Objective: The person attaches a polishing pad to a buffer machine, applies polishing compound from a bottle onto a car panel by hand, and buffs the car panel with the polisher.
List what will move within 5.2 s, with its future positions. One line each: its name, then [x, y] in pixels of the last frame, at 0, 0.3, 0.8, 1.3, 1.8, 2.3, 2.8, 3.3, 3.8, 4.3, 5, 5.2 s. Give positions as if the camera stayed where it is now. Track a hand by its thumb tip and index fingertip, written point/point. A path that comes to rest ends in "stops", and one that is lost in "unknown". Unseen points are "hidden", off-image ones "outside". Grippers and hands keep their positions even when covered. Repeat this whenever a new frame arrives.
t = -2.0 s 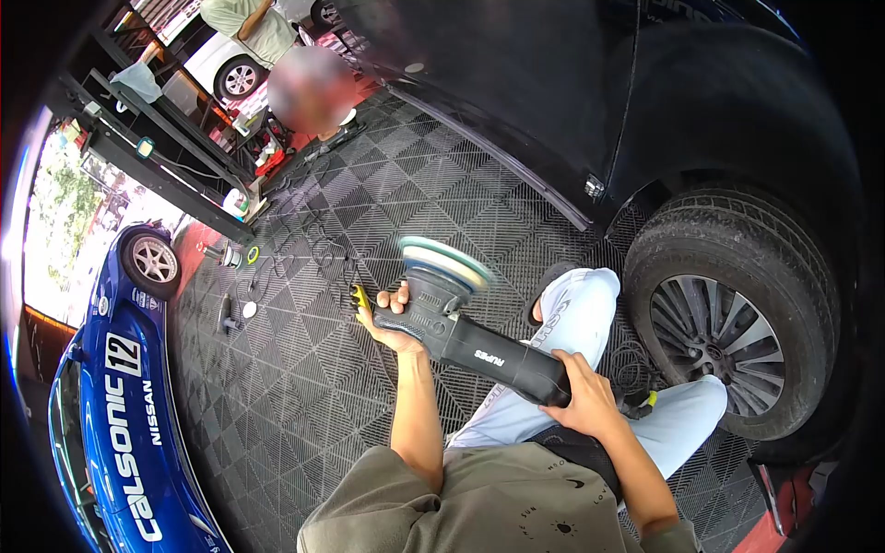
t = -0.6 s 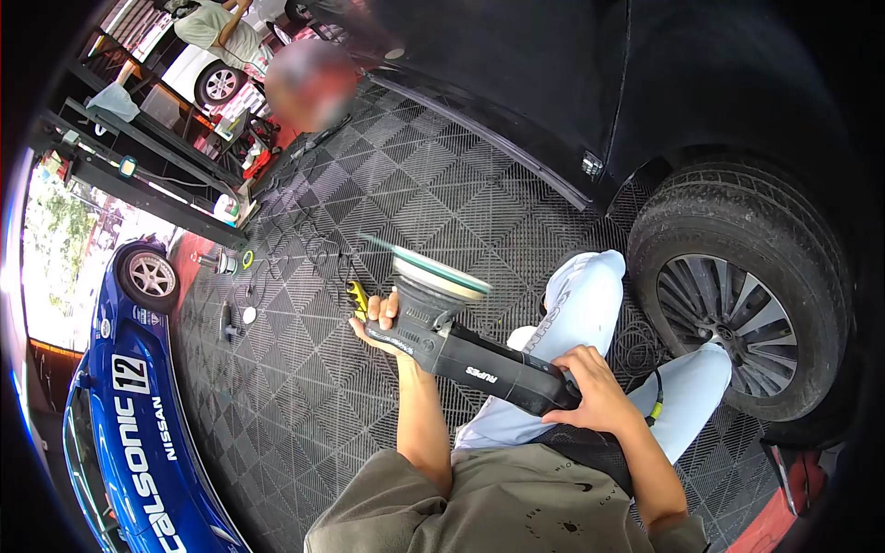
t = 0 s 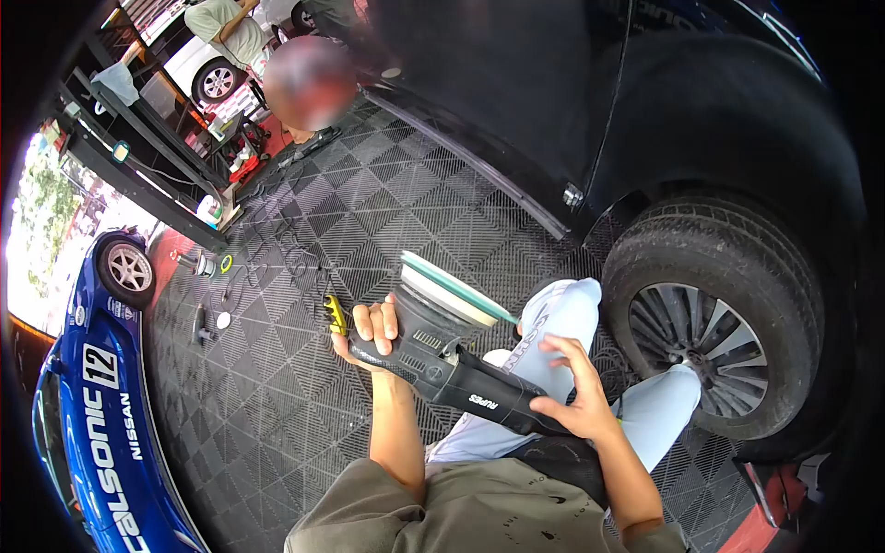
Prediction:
black Rupes polisher with pad: [451, 371] [467, 372] [460, 371] [464, 373] stops
thin green strip of pad foam: [507, 317] [468, 290] [391, 239] hidden hidden hidden hidden hidden hidden hidden hidden [513, 304]
left hand: [326, 331]/[362, 336] [339, 338]/[382, 340] [334, 339]/[377, 340] [335, 337]/[376, 337] [334, 336]/[375, 336] [335, 334]/[377, 335] stops
right hand: [529, 406]/[545, 341] [533, 339]/[542, 268] [561, 309]/[537, 276] [570, 304]/[531, 292] [556, 308]/[520, 298] [554, 312]/[521, 299] [550, 315]/[520, 300] [540, 321]/[516, 303] [530, 327]/[522, 298] [524, 324]/[528, 292] [520, 318]/[518, 304] [523, 314]/[524, 298]

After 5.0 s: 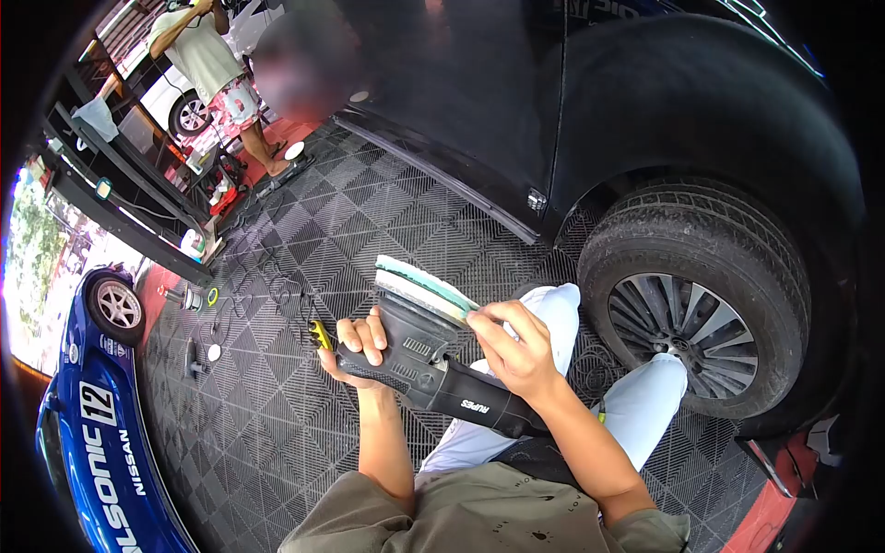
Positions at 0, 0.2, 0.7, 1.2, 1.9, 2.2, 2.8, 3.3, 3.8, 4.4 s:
thin green strip of pad foam: hidden [470, 308] [470, 306] [466, 305] [484, 332] [491, 335] [517, 338] [519, 339] [500, 326] [605, 375]
right hand: [479, 321]/[473, 307] [480, 317]/[477, 301] [475, 313]/[475, 294] [484, 301]/[478, 285] [497, 332]/[495, 326] [503, 332]/[502, 327] [546, 351]/[544, 346] [565, 350]/[564, 351] [502, 338]/[502, 318] [622, 380]/[623, 380]

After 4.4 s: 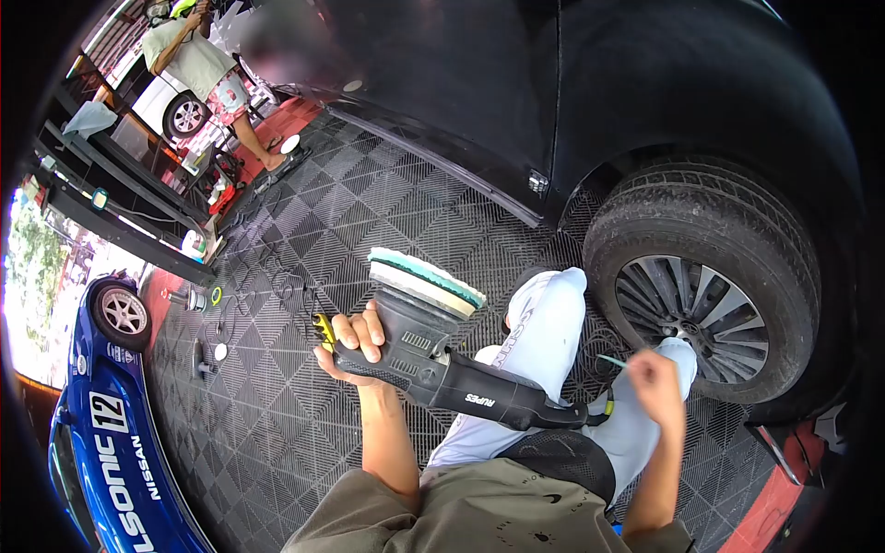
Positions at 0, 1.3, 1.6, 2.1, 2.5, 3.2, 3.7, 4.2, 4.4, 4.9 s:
black Rupes polisher with pad: [438, 372] [448, 357] [472, 366] [552, 349] [619, 213] [717, 192] [734, 212] [799, 256] [816, 271] [810, 278]
thin green strip of pad foam: [614, 362] hidden [631, 510] stops
left hand: [311, 346]/[349, 343] [346, 319]/[376, 320] [337, 322]/[381, 324] [471, 263]/[533, 280] [485, 49]/[578, 77] [693, 9]/[737, 72] [745, 43]/[771, 105] unknown
right hand: [632, 369]/[634, 369] [508, 320]/[514, 299] [540, 447]/[561, 384] [561, 438]/[569, 405] [626, 343]/[644, 329] [672, 309]/[688, 303] [680, 331]/[694, 310] [710, 349]/[723, 328] [722, 353]/[731, 336] [710, 351]/[720, 332]

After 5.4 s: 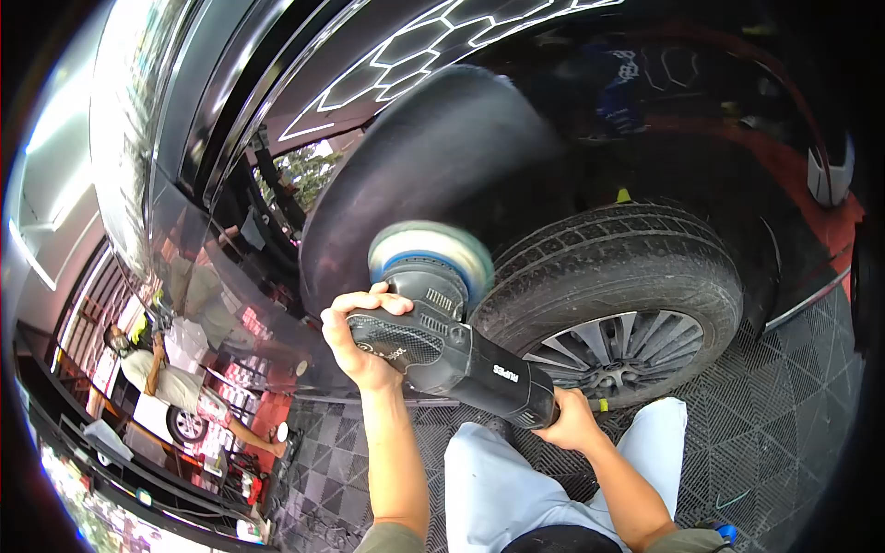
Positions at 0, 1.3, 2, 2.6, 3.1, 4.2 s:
black Rupes polisher with pad: [456, 348] [426, 384] [445, 400] [386, 363] [406, 384] [478, 267]
left hand: [315, 311]/[374, 297] [371, 403]/[364, 384] [391, 417]/[393, 401] [334, 381]/[315, 359] [336, 387]/[330, 367] [351, 235]/[299, 199]
right hand: [533, 423]/[537, 398] [509, 425]/[508, 411] [524, 427]/[524, 409] [473, 426]/[477, 412] [491, 427]/[492, 407] [564, 417]/[574, 389]

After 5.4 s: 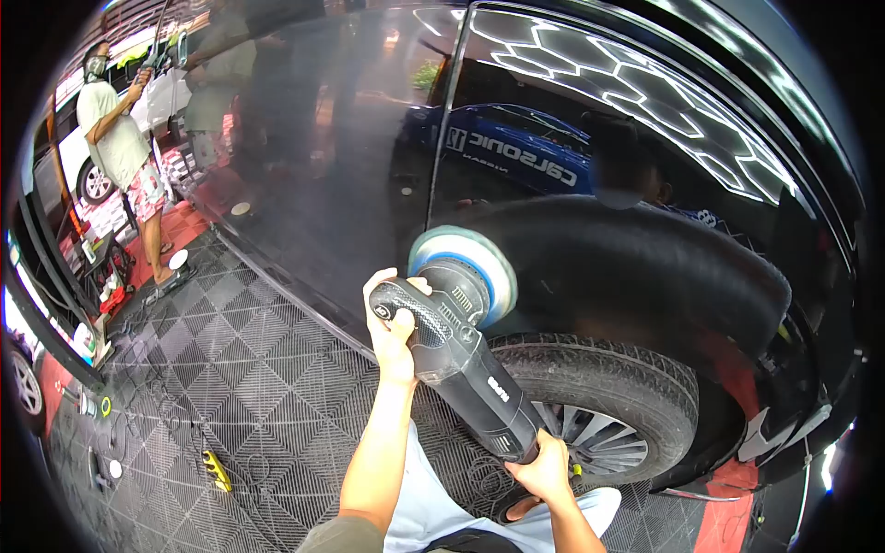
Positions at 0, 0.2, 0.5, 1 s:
black Rupes polisher with pad: [459, 353] [502, 346] [560, 358] [613, 364]
left hand: [410, 310]/[395, 265] [476, 298]/[442, 241] [575, 299]/[530, 227] [677, 315]/[626, 227]
right hand: [508, 459]/[525, 442] [529, 467]/[544, 449] [556, 481]/[570, 455] [581, 487]/[594, 459]

